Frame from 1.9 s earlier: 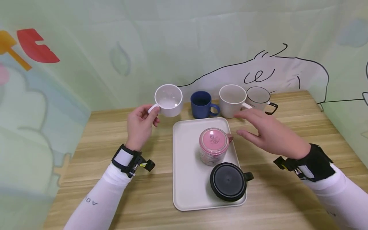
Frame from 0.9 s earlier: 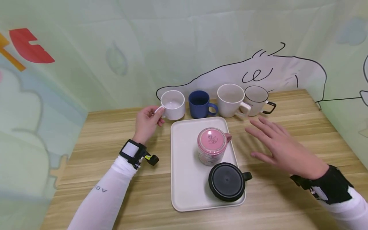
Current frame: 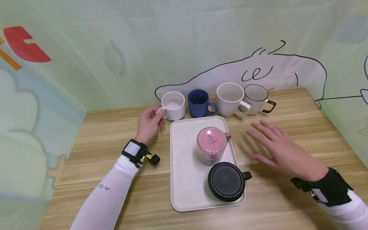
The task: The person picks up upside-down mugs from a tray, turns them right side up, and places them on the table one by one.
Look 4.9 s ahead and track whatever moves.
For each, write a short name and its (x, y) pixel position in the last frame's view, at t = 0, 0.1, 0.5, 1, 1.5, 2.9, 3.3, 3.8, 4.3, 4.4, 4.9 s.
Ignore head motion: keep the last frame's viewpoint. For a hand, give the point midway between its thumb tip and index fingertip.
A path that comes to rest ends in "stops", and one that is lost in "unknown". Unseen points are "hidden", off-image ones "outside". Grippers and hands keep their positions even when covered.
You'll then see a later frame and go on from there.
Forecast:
pink ghost-patterned mug: (211, 146) (211, 146) (211, 146) (211, 146) (211, 146) (211, 146) (211, 146) (211, 146) (211, 145) (211, 144) (205, 129)
left hand: (158, 110) (159, 110) (159, 110) (159, 112) (151, 110) (158, 146) (154, 152) (153, 157) (154, 159) (154, 159) (160, 153)
right hand: (241, 143) (241, 143) (240, 144) (238, 143) (235, 140) (215, 135) (215, 138) (215, 138) (216, 136) (216, 135) (213, 128)

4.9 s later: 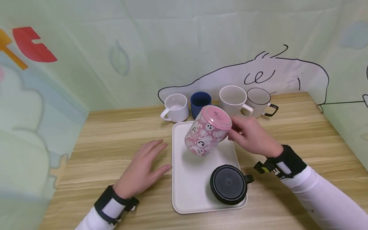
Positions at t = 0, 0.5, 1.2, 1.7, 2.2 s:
pink ghost-patterned mug: (208, 130) (203, 119) (204, 111) (204, 108) hidden
left hand: (163, 154) (184, 145) (194, 132) (189, 131) unknown
right hand: (216, 130) (210, 125) (207, 123) (205, 126) unknown

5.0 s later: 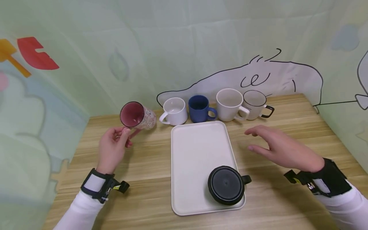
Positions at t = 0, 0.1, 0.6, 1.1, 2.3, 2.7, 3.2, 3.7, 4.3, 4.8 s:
pink ghost-patterned mug: (139, 117) (140, 117) (144, 115) (145, 113) (149, 112) stops
black textured mug: (226, 185) (226, 185) (226, 185) (226, 185) (226, 185) (226, 185) (226, 185) (226, 185) (225, 185) (219, 171)
left hand: (123, 130) (124, 128) (128, 124) (130, 119) (132, 118) (127, 122) (144, 135) (166, 155) (176, 169) (177, 169)

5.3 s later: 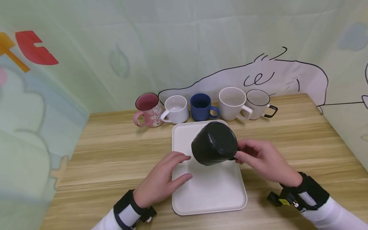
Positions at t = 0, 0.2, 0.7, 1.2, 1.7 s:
black textured mug: (214, 144) (211, 135) (204, 126) (203, 124) hidden
left hand: (185, 166) (190, 166) (198, 151) (198, 146) unknown
right hand: (225, 151) (221, 148) (209, 144) (203, 144) unknown

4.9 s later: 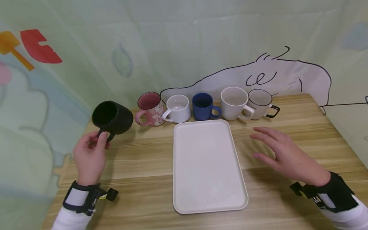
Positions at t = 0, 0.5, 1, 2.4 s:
black textured mug: (113, 118) (113, 113) (120, 115) hidden
left hand: (99, 133) (100, 125) (107, 125) unknown

